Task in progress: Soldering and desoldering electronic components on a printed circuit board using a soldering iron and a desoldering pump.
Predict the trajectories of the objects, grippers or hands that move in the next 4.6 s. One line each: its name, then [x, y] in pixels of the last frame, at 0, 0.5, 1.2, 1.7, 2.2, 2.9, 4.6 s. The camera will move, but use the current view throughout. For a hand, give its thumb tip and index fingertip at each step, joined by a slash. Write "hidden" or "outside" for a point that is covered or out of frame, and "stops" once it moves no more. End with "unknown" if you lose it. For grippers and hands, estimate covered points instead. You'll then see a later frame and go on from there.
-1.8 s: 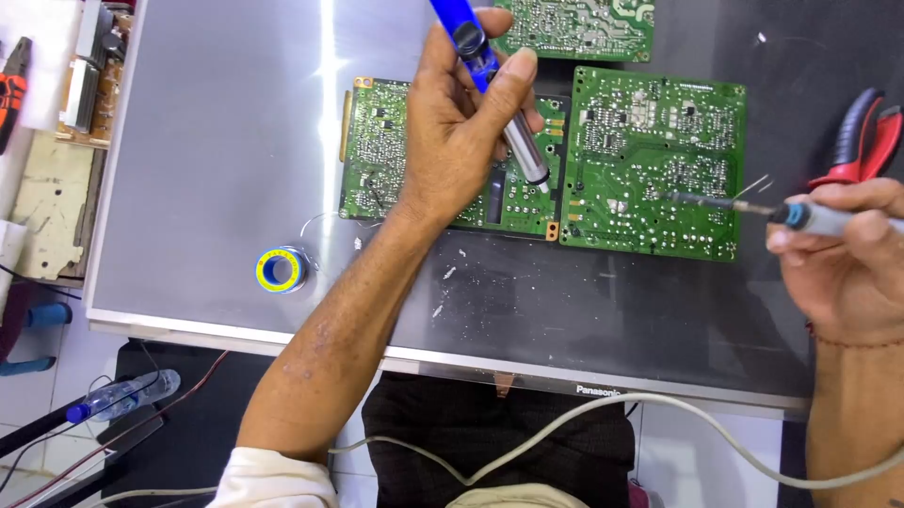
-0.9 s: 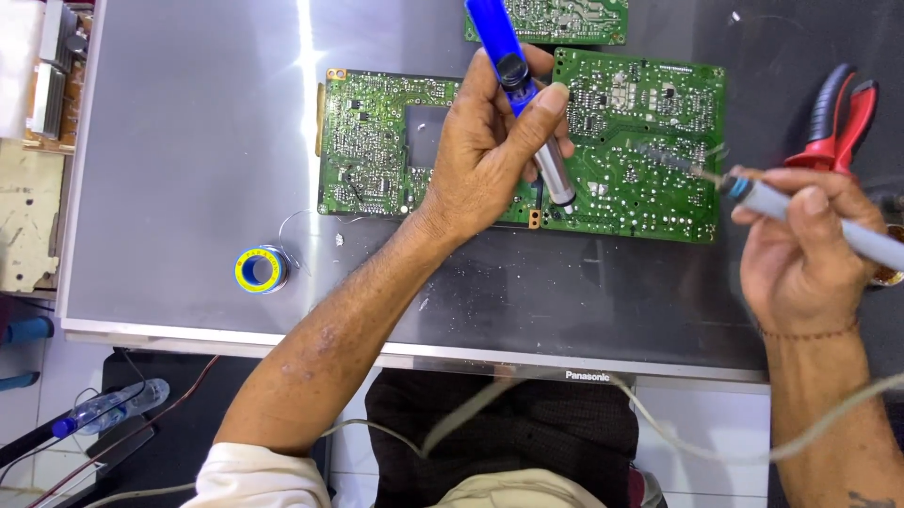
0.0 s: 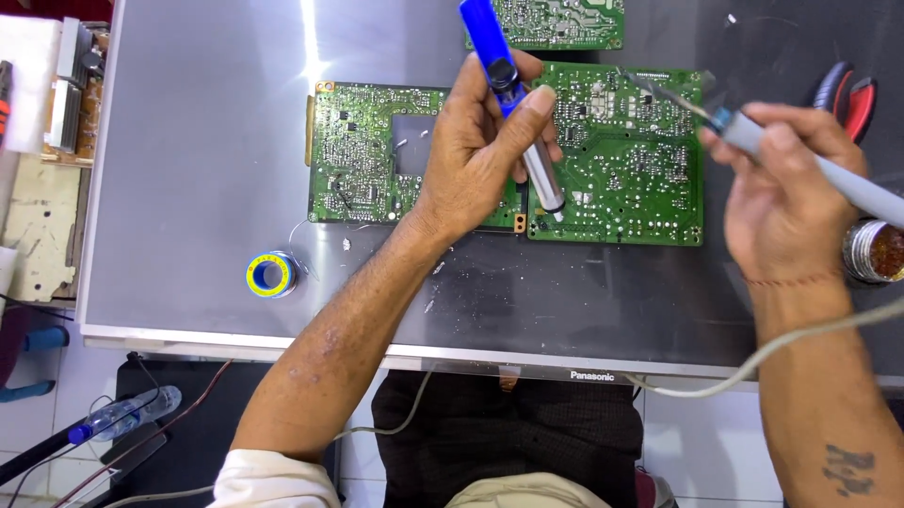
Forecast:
blue and silver desoldering pump: [514, 107] [527, 110] [546, 122] [546, 121] [546, 125] [547, 126] [457, 101]
grey-handled soldering iron: [743, 133] [757, 270] [727, 285] stops
left hand: [544, 99]/[539, 78] [557, 111]/[548, 76] [575, 127]/[568, 91] [576, 128]/[568, 94] [575, 129]/[571, 94] [578, 130]/[569, 94] [453, 51]/[471, 77]
right hand: [767, 132]/[754, 120] [782, 269]/[781, 270] [746, 284]/[749, 280] stops

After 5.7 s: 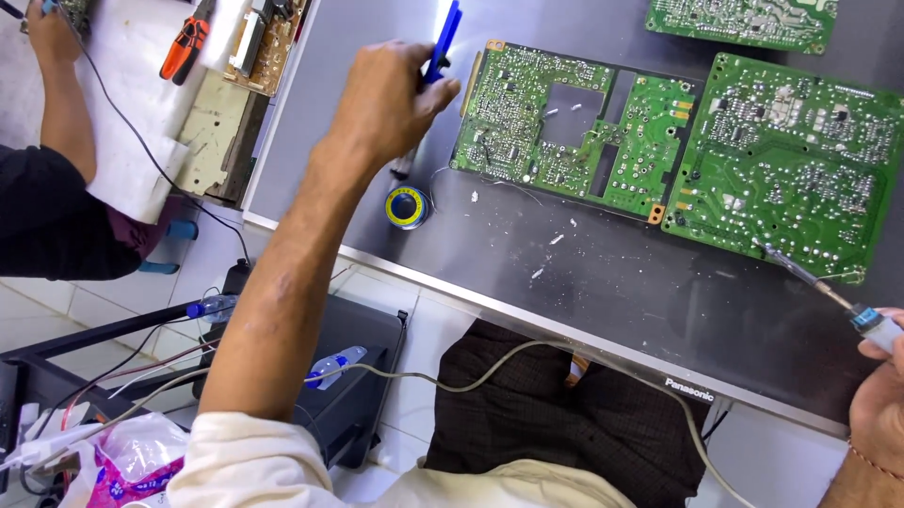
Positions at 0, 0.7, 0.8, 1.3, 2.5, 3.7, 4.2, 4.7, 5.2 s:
blue and silver desoldering pump: [431, 78] [469, 81] stops
blue and yellow solder wire spool: [407, 207] [407, 207] [407, 207] [408, 205] [485, 236] [570, 226] stops
left hand: [456, 83]/[432, 91] [526, 211]/[527, 169] [519, 199]/[514, 172] [456, 217]/[429, 154] [598, 246]/[600, 242] [769, 218]/[749, 211] [759, 220]/[747, 211] stops
right hand: [903, 336]/[881, 336] outside/[876, 342] outside/[888, 328] outside/[892, 325] outside outside stops

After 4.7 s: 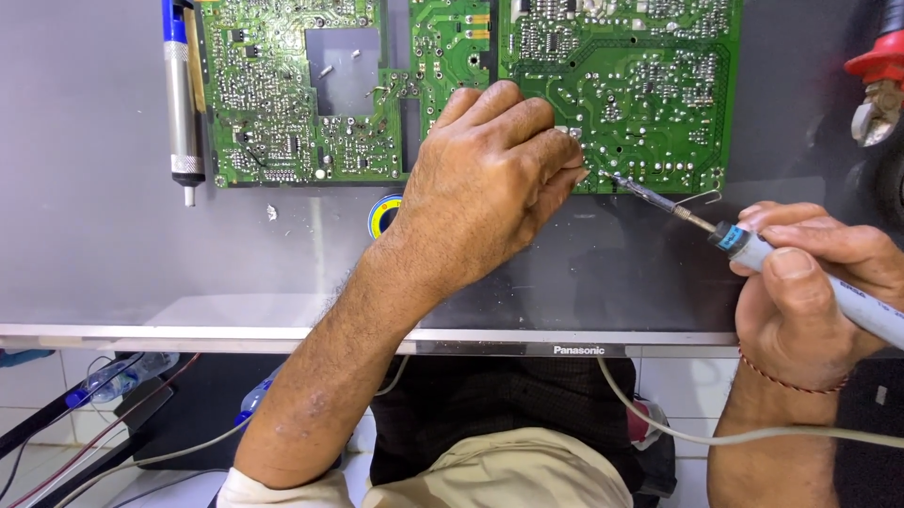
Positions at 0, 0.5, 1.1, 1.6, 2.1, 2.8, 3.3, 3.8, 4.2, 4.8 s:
left hand: [585, 165]/[567, 156] [585, 164]/[563, 159] [582, 157]/[562, 159] [590, 161]/[574, 149] [605, 156]/[587, 150] stops

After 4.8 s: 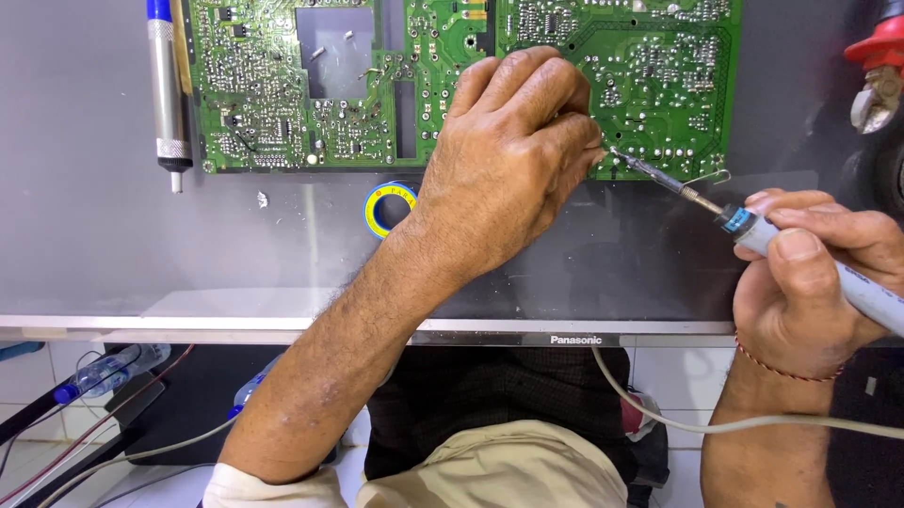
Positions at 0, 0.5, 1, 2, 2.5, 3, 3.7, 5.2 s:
left hand: [604, 138]/[588, 141] [602, 141]/[590, 138] [603, 128]/[576, 116] [598, 172]/[584, 167] [599, 162]/[588, 153] [600, 158]/[592, 164] stops

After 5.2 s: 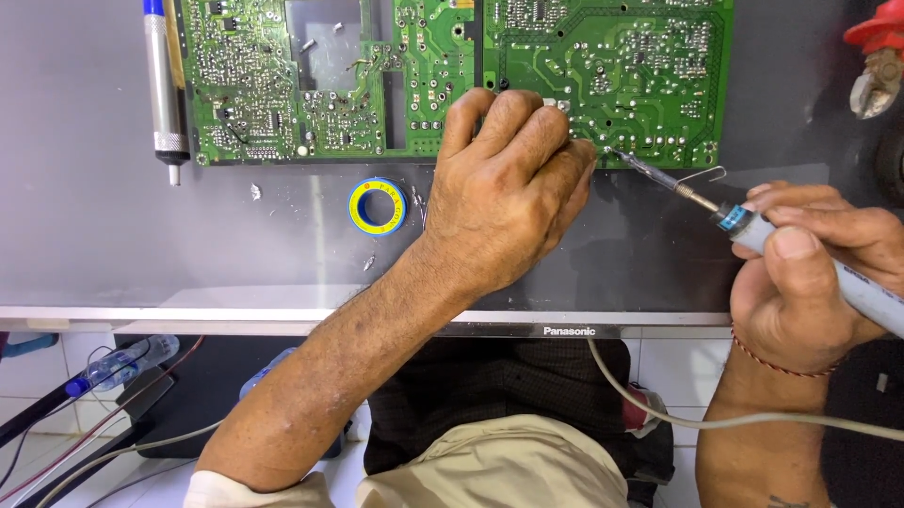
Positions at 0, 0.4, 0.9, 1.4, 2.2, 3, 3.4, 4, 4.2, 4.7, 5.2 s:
grey-handled soldering iron: [753, 230] [748, 229] [749, 231] [750, 231] [760, 233] [778, 221] [793, 212] [751, 210] [743, 210] [727, 216] [716, 216]
left hand: [591, 145]/[578, 149] [592, 145]/[581, 151] [584, 142]/[580, 152] [580, 133]/[573, 128] [547, 157]/[551, 149] [457, 72]/[475, 70] [516, 90]/[504, 100] [517, 116]/[515, 126] [518, 112]/[521, 125] [526, 113]/[528, 130] [530, 112]/[528, 125]
right hand: [783, 242]/[793, 232] [781, 242]/[788, 229] [782, 245]/[789, 232] [781, 241]/[788, 232] [791, 245]/[798, 232] [817, 232]/[816, 228] [830, 227]/[813, 202] [786, 223]/[773, 205] [775, 224]/[773, 206] [758, 228]/[763, 212] [745, 223]/[756, 210]

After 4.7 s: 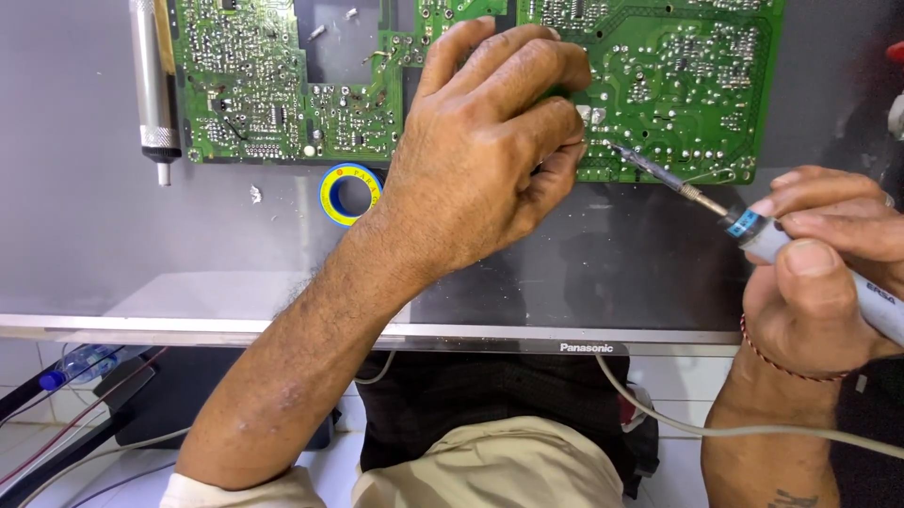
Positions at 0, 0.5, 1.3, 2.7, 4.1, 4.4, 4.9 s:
grey-handled soldering iron: [763, 237] [753, 238] [754, 235] [758, 232] [767, 228] [782, 234] [775, 239]
left hand: [567, 123]/[566, 142] [571, 123]/[568, 137] [569, 121]/[568, 136] [568, 128]/[566, 129] [566, 132]/[559, 137] [586, 106]/[555, 100] [532, 88]/[530, 86]
right hand: [797, 252]/[802, 235] [786, 247]/[796, 233] [783, 248]/[790, 234] [788, 243]/[795, 229] [800, 246]/[803, 229] [822, 255]/[811, 231] [812, 258]/[809, 237]

